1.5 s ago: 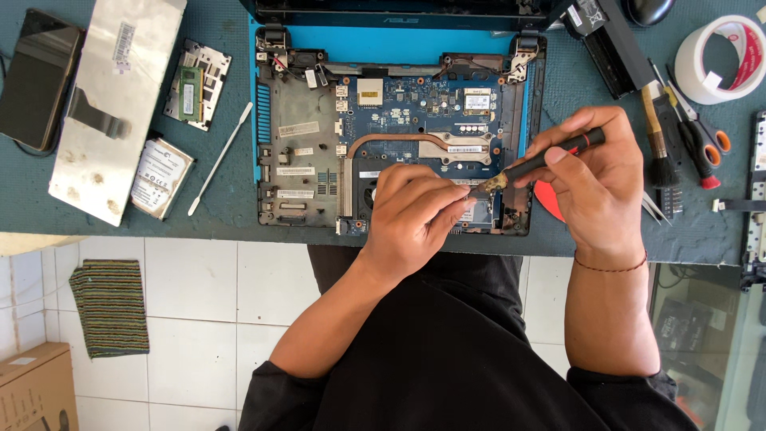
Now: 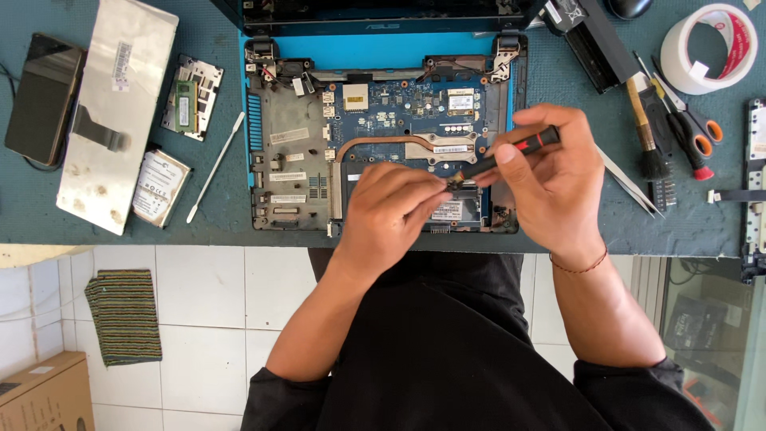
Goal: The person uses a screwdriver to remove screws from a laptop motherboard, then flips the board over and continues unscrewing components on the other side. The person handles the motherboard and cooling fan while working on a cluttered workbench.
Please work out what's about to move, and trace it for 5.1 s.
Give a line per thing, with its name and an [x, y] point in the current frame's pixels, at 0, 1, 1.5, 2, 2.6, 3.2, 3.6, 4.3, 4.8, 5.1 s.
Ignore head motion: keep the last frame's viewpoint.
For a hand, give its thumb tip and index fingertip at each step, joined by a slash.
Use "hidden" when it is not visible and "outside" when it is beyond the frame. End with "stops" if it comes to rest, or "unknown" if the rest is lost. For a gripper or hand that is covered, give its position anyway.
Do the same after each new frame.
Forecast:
black and red screwdriver: [500, 159] [460, 137] [453, 144] [444, 151] [455, 142] [460, 137] [454, 145] [446, 147] [456, 141] [449, 146]
left hand: [450, 197]/[443, 186] [442, 190]/[426, 157] [442, 189]/[428, 159] [442, 190]/[425, 162] [442, 191]/[426, 158] [432, 182]/[425, 158] stops
right hand: [503, 147]/[521, 122] [463, 126]/[475, 88] [443, 148]/[450, 113] [455, 152]/[439, 147] [433, 149]/[451, 127] [442, 145]/[458, 124] [437, 149]/[456, 143] [428, 158]/[451, 134] [437, 141]/[460, 130] [432, 152]/[452, 137]

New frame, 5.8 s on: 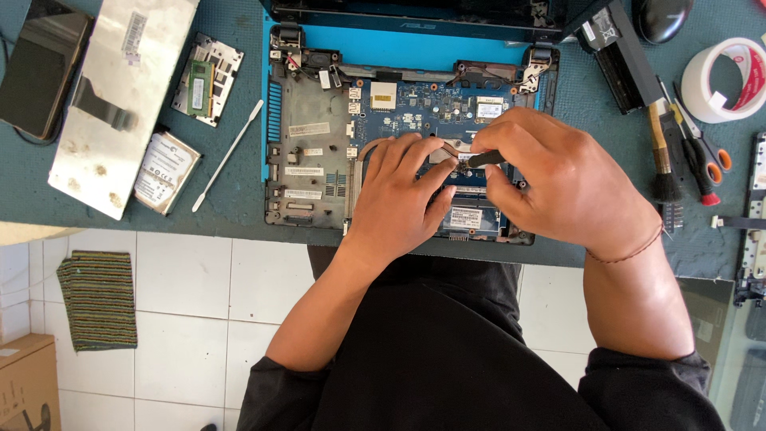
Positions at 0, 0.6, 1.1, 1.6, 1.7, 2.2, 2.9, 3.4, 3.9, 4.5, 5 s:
black and red screwdriver: [485, 159] [496, 147] [496, 151] [518, 155] [515, 158] [503, 169] [522, 132] [502, 123] [479, 132] stops
left hand: [453, 187]/[450, 163] [452, 187]/[449, 163] [452, 187]/[449, 165] [453, 185]/[452, 164] [451, 182]/[451, 174] [459, 191]/[464, 182] [458, 182]/[451, 153] [459, 181]/[450, 138] stops
right hand: [495, 160]/[481, 146] [478, 149]/[498, 132] [488, 154]/[493, 138] [534, 144]/[548, 130] [534, 144]/[545, 136] [518, 160]/[530, 159] [522, 122]/[556, 97] [502, 117]/[527, 82] [468, 132]/[489, 122] [490, 130]/[480, 119] [491, 131]/[480, 122]

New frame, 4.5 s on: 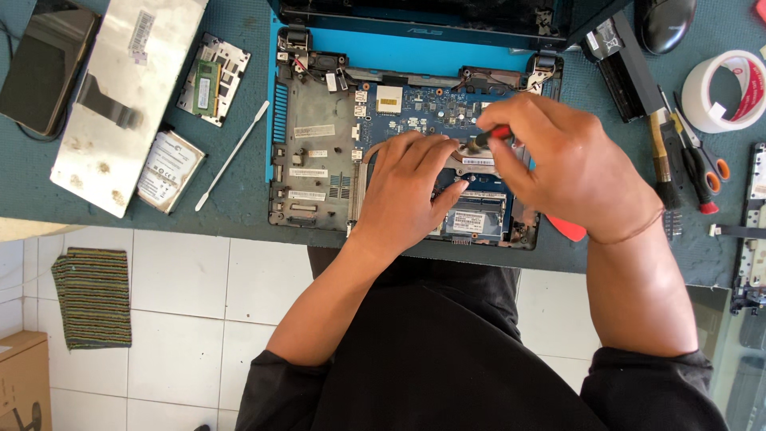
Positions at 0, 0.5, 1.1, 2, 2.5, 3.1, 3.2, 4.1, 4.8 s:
black and red screwdriver: [488, 138] [485, 138] [502, 124] [493, 135] [498, 131] [492, 130] [498, 127] [505, 120] [524, 145]
left hand: [463, 183]/[457, 146] [462, 183]/[455, 146] [462, 184]/[454, 155] [462, 184]/[452, 157] [462, 184]/[453, 156] [458, 177]/[452, 152] [453, 175]/[452, 153] [454, 175]/[451, 151] [451, 164]/[453, 159]
right hand: [496, 135]/[487, 124] [497, 136]/[487, 128] [488, 127]/[509, 115] [509, 134]/[493, 126] [476, 137]/[509, 115] [487, 127]/[497, 116] [479, 126]/[501, 112] [500, 117]/[508, 105] [539, 127]/[554, 128]

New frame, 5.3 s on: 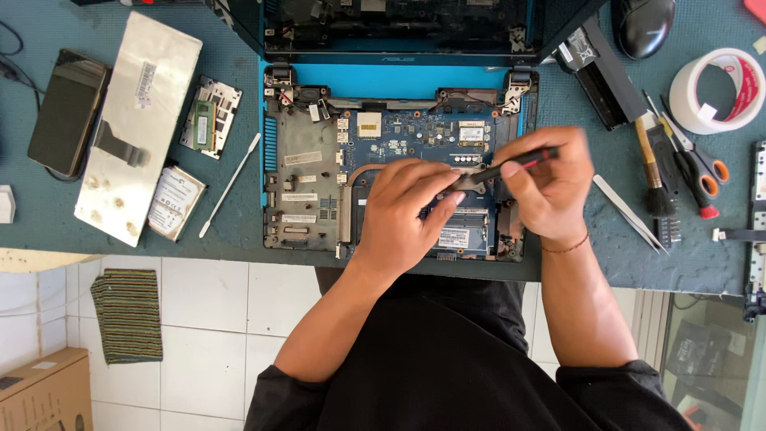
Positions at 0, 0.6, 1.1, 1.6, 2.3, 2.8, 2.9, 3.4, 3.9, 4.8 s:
black and red screwdriver: [500, 169] [544, 147] [514, 147] [513, 147] [516, 143] [513, 142] [511, 146] [513, 148] [506, 154] [501, 157]
left hand: [461, 192]/[460, 176] [463, 197]/[452, 163] [460, 196]/[452, 165] [461, 197]/[451, 172] [426, 240]/[392, 162] [422, 260]/[402, 179] stops
right hand: [508, 157]/[523, 143] [544, 145]/[584, 107] [507, 144]/[521, 114] [507, 149]/[510, 113] [505, 139]/[518, 109] [508, 139]/[503, 113] [504, 147]/[498, 114] [504, 149]/[500, 129] [505, 155]/[492, 136] [515, 156]/[495, 146]

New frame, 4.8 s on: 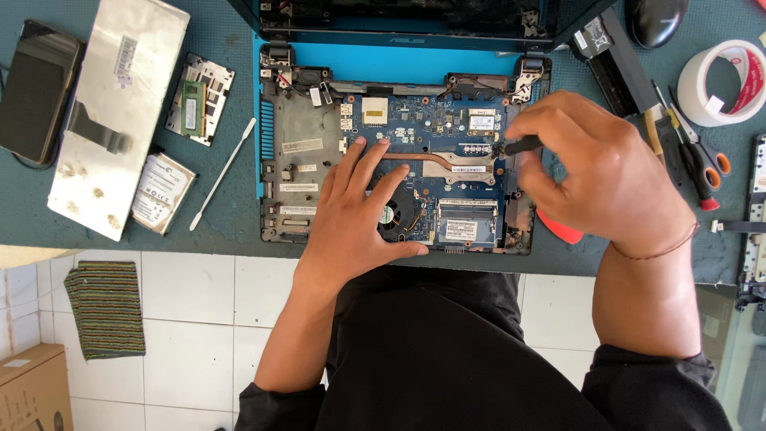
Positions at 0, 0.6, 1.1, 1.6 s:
right hand: [536, 145]/[516, 135] [503, 137]/[523, 114] [525, 135]/[520, 124] [511, 145]/[527, 118]

